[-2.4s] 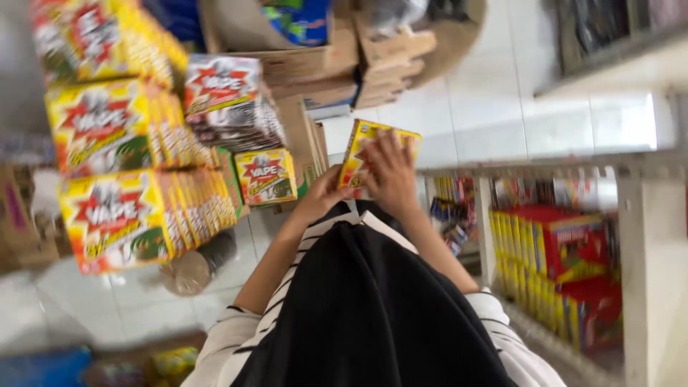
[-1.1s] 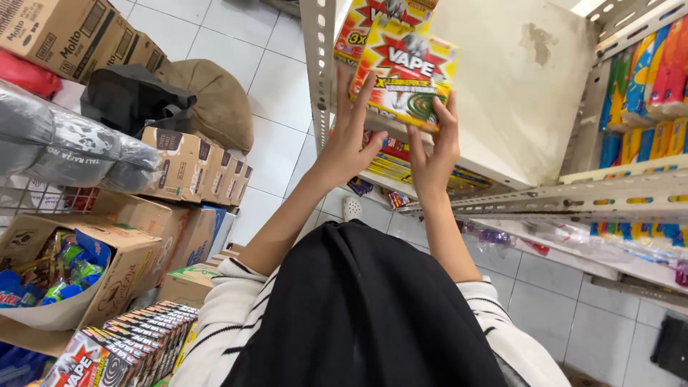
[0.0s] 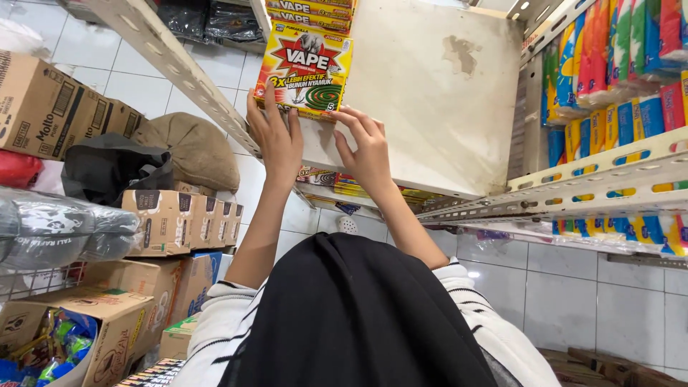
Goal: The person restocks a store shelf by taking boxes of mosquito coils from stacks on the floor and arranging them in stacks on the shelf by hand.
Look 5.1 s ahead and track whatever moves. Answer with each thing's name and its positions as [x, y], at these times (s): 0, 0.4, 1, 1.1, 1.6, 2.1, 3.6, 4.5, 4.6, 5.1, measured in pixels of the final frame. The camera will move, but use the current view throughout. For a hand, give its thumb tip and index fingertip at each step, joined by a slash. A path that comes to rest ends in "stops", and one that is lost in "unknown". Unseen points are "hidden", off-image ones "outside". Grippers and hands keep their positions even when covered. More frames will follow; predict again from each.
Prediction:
yellow VAPE mosquito coil box: [304, 71] [299, 75] [273, 89] [273, 89] [273, 89] [273, 89] [273, 89] [273, 89] hidden hidden
yellow VAPE mosquito coil box: outside outside outside outside outside outside [300, 210] [322, 82] [311, 69] [312, 62]
left hand: [293, 112]/[267, 83] [296, 121]/[272, 90] [209, 281]/[200, 268] [201, 312]/[187, 300] outside outside [263, 247]/[257, 200] [313, 149]/[263, 114] [310, 138]/[256, 103] [287, 97]/[251, 83]
right hand: [337, 133]/[335, 113] [335, 135]/[335, 111] [279, 189]/[272, 184] [238, 233]/[226, 228] outside [224, 381]/[228, 372] [362, 254]/[357, 196] [340, 129]/[343, 100] [333, 122]/[338, 91] [330, 118]/[350, 70]

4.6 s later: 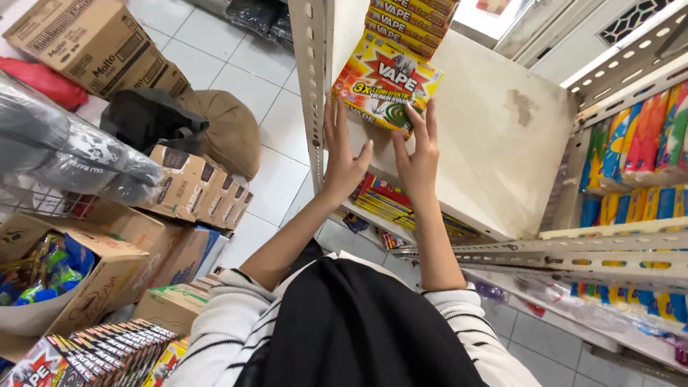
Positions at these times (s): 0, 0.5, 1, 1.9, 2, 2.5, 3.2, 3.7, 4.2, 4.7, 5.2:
yellow VAPE mosquito coil box: [388, 83] [388, 78] [389, 74] [386, 66] [387, 66] [394, 73] stops
yellow VAPE mosquito coil box: [169, 364] [169, 364] [169, 364] [169, 364] [169, 364] [169, 364] [169, 364] [172, 381] [180, 369] [212, 304] [319, 216]
left hand: [370, 141]/[337, 95] [359, 100]/[329, 79] [352, 99]/[331, 75] [363, 105]/[332, 74] [362, 106]/[332, 74] [340, 200]/[331, 171] [190, 350]/[153, 357] outside outside [207, 340]/[184, 322] [297, 259]/[283, 218]
right hand: [395, 133]/[410, 108] [393, 129]/[426, 93] [399, 128]/[413, 113] [395, 133]/[416, 107] [397, 132]/[419, 106] [400, 133]/[418, 114] [286, 205]/[278, 197] [201, 382]/[187, 366] [192, 361]/[203, 354] [214, 334]/[212, 305] [336, 221]/[333, 189]

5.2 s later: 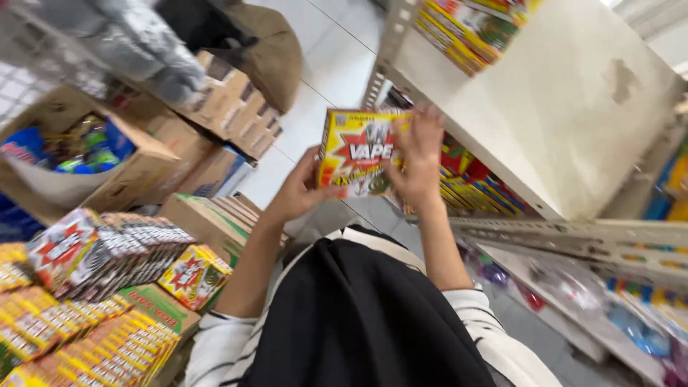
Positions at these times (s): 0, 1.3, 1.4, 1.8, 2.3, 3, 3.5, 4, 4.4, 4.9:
yellow VAPE mosquito coil box: [365, 153] outside outside outside stops
yellow VAPE mosquito coil box: [191, 276] [191, 276] [191, 276] [191, 276] [191, 276] [191, 276] [191, 276] [191, 276] [197, 274] [214, 271]
left hand: [337, 188]/[330, 145] [452, 3]/outside [452, 4]/outside [451, 12]/outside [451, 16]/outside [446, 17]/outside [344, 166]/[341, 127] [188, 290]/[165, 290] [182, 288]/[146, 302] [194, 285]/[183, 281]
right hand: [383, 159]/[392, 123] [499, 41]/[515, 27] [501, 41]/[515, 25] [504, 40]/[516, 22] [496, 48]/[516, 26] [482, 48]/[513, 20] [428, 113]/[435, 100] [210, 258]/[197, 246] [197, 291]/[204, 275] [218, 279]/[222, 268]

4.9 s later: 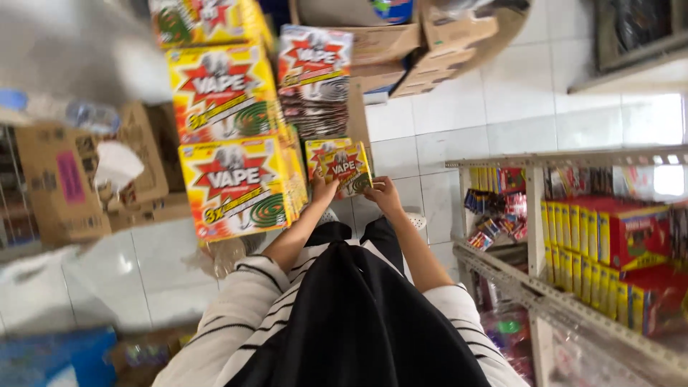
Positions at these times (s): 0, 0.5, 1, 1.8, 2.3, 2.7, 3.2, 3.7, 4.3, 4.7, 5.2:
yellow VAPE mosquito coil box: [346, 171] [447, 175] [585, 191] outside outside outside outside stops
yellow VAPE mosquito coil box: [234, 187] [234, 187] [234, 187] [234, 187] [234, 187] [234, 187] [234, 187] [234, 187] [234, 187] [277, 178] [456, 166]
left hand: [342, 172]/[329, 160] [424, 179]/[428, 162] [565, 181]/[570, 167] outside outside outside outside [472, 174]/[477, 146] [214, 231]/[186, 222] [248, 238]/[222, 220] [416, 204]/[402, 155]
right hand: [366, 186]/[371, 179] [444, 203]/[474, 184] [660, 242]/outside outside outside outside outside [614, 154]/[625, 148] [311, 207]/[301, 175] [331, 192]/[323, 166] [429, 213]/[456, 174]

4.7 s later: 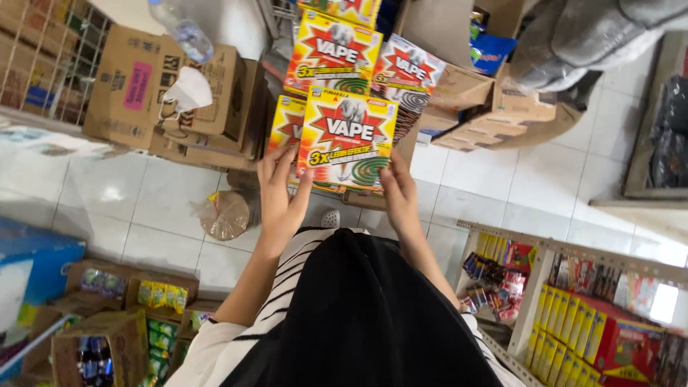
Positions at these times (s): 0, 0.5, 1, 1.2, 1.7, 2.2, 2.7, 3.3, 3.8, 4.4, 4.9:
yellow VAPE mosquito coil box: [347, 140] [506, 188] [651, 284] outside outside outside outside hidden hidden hidden hidden
yellow VAPE mosquito coil box: [373, 164] [373, 164] [373, 164] [373, 164] [373, 164] [373, 164] [373, 164] [373, 164] [375, 166] [442, 189] [592, 279]
left hand: [310, 173]/[297, 148] [455, 211]/[459, 165] [596, 277]/[616, 238] [682, 332]/outside outside outside outside [412, 184]/[398, 159] [376, 178]/[352, 160] [415, 200]/[411, 180] [540, 263]/[558, 243]
right hand: [383, 173]/[384, 150] [470, 218]/[512, 188] [662, 331]/outside [679, 379]/outside outside outside outside [461, 192]/[466, 173] [385, 187]/[390, 180] [460, 211]/[462, 203] [573, 270]/[611, 260]

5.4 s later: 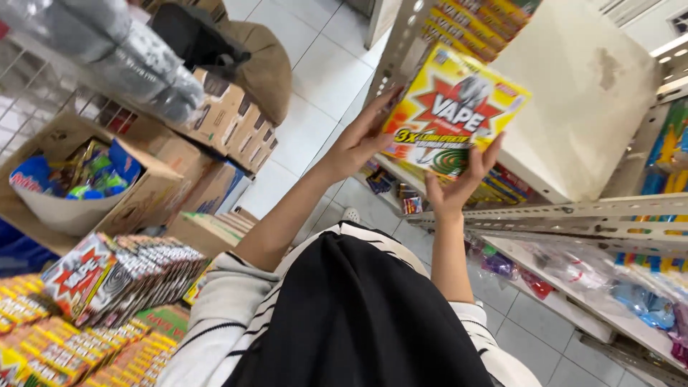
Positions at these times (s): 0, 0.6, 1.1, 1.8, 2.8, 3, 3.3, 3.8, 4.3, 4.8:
yellow VAPE mosquito coil box: [454, 114] outside outside outside outside outside outside hidden hidden hidden
yellow VAPE mosquito coil box: [196, 290] [196, 290] [196, 290] [196, 290] [196, 290] [196, 290] [196, 290] [196, 290] [209, 293] [215, 290]
left hand: [392, 139]/[395, 92] [491, 28]/outside outside outside [452, 59]/[459, 13] [397, 105]/[400, 75] [286, 157]/[276, 141] [233, 272]/[210, 278] [217, 303]/[182, 321] [211, 304]/[188, 312]
right hand: [429, 168]/[475, 146] [527, 25]/outside [498, 41]/outside [492, 46]/[529, 9] [494, 54]/[528, 26] [476, 78]/[496, 62] [349, 131]/[346, 115] [237, 250]/[226, 248] [233, 294]/[226, 277] [219, 276]/[223, 268]

